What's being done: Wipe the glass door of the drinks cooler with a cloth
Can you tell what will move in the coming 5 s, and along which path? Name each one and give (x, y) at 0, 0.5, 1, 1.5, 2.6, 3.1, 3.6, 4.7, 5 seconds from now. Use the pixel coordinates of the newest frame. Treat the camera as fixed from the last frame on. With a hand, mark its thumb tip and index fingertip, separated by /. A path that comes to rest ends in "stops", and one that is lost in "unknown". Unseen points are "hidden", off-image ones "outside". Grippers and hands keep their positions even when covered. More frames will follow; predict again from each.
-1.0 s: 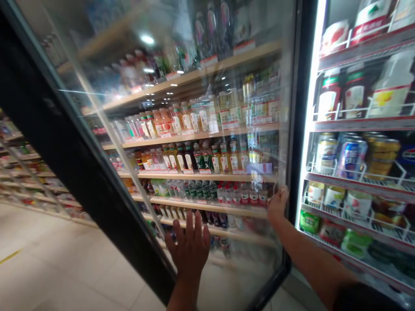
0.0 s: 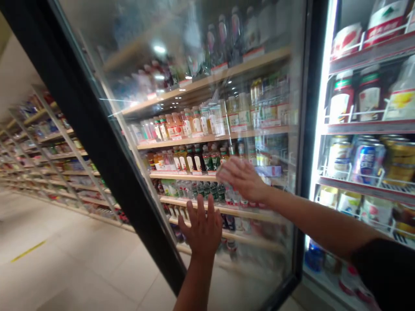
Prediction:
small whitish cleaning cloth: (226, 172) (210, 129) (198, 82) (158, 58) (268, 136) (289, 150) hidden (211, 223) (221, 213)
right hand: (234, 177)/(218, 171) (218, 150)/(202, 135) (205, 105)/(190, 80) (171, 83)/(151, 56) (268, 150)/(262, 137) (285, 160)/(287, 147) unknown

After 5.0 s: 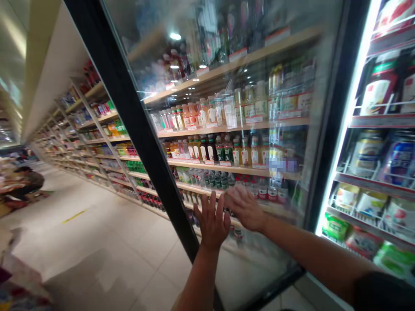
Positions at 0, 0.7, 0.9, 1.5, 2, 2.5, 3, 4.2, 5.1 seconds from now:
small whitish cleaning cloth: (232, 197) (286, 169) (298, 192) (273, 169) (231, 199) (202, 174) (193, 180) (203, 44) (213, 149)
left hand: (225, 212)/(221, 198) (228, 216)/(229, 203) (227, 215)/(229, 204) (234, 209)/(234, 198) (244, 220)/(239, 202) (222, 181)/(224, 164) (217, 187)/(209, 171) (235, 72)/(221, 37) (239, 166)/(241, 145)
right hand: (239, 201)/(227, 192) (282, 185)/(283, 171) (290, 186)/(299, 174) (271, 180)/(269, 168) (237, 215)/(233, 195) (263, 187)/(268, 172) (261, 186)/(266, 172) (261, 185)/(263, 171) (263, 187)/(268, 171)

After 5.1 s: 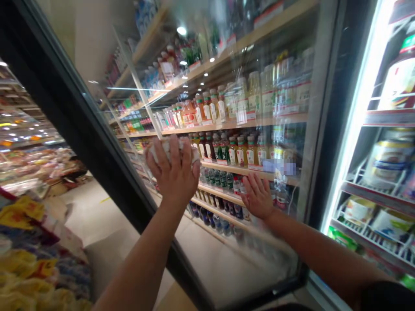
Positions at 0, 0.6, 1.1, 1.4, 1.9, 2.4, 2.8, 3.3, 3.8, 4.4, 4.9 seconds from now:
small whitish cleaning cloth: (171, 155) (214, 210) (217, 193) (214, 212) (230, 186) (286, 146) (245, 161) (244, 130) (229, 129) (196, 158) (203, 179)
left hand: (207, 171)/(203, 150) (228, 235)/(217, 216) (195, 199)/(187, 185) (194, 199)/(185, 185) (195, 198)/(186, 185) (196, 196)/(187, 185) (196, 195)/(187, 184) (196, 196)/(188, 183) (196, 194)/(187, 182) stops
right hand: (241, 193)/(244, 178) (225, 227)/(215, 211) (224, 195)/(212, 184) (218, 213)/(212, 198) (238, 191)/(229, 178) (282, 147)/(294, 126) (250, 171)/(240, 157) (247, 146)/(238, 125) (233, 152)/(221, 133) (214, 158)/(191, 149) (218, 175)/(194, 173)

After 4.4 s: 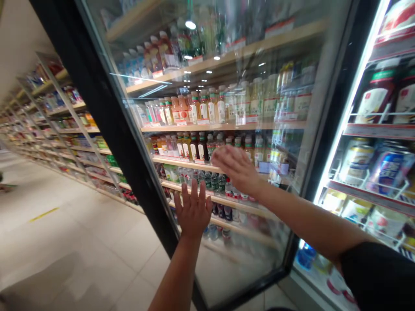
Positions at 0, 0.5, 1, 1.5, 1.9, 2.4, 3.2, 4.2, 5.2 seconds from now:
small whitish cleaning cloth: (222, 157) (225, 181) (241, 175) (249, 164) (248, 158) (242, 139) (242, 143) (266, 131) (231, 182)
right hand: (237, 157)/(223, 147) (238, 176)/(219, 174) (250, 179)/(236, 174) (254, 177)/(244, 168) (253, 168)/(244, 157) (246, 159)/(234, 146) (249, 157)/(238, 143) (266, 151)/(263, 132) (245, 180)/(228, 174)

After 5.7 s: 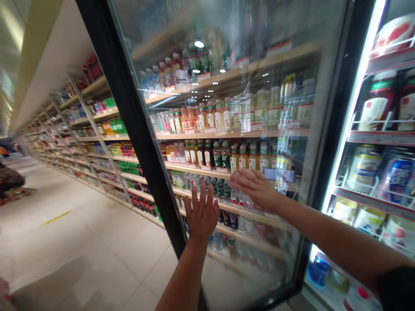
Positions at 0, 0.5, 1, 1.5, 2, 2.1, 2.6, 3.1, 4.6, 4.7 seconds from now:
small whitish cleaning cloth: (238, 180) (246, 160) (261, 140) (236, 169) (228, 200) (222, 202) (219, 205) (213, 198) hidden (240, 111)
right hand: (249, 180)/(234, 175) (251, 174)/(240, 164) (259, 160)/(254, 144) (243, 179)/(237, 165) (255, 194)/(254, 180) (256, 195)/(254, 182) (256, 195)/(252, 183) (255, 195)/(253, 183) (265, 194)/(279, 173) (265, 195)/(278, 173)

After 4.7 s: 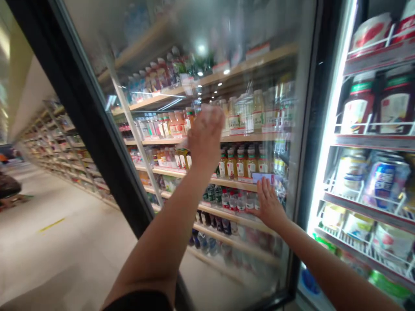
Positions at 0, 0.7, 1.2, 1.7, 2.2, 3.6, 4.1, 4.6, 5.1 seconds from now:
small whitish cleaning cloth: (209, 119) (253, 170) (234, 170) (234, 202) (219, 215) (234, 213) (224, 229) (217, 246) (236, 223)
left hand: (214, 140)/(225, 122) (255, 176)/(266, 169) (235, 185)/(245, 171) (234, 214)/(241, 202) (193, 252)/(198, 241) (197, 229)/(192, 217) (196, 226)/(193, 214) stops
right hand: (247, 204)/(258, 182) (248, 205)/(268, 183) (248, 207)/(269, 183) (236, 224)/(236, 207) (219, 226)/(211, 218) (235, 224)/(220, 215) (225, 241)/(213, 239) (219, 252)/(207, 250) (246, 225)/(230, 219)

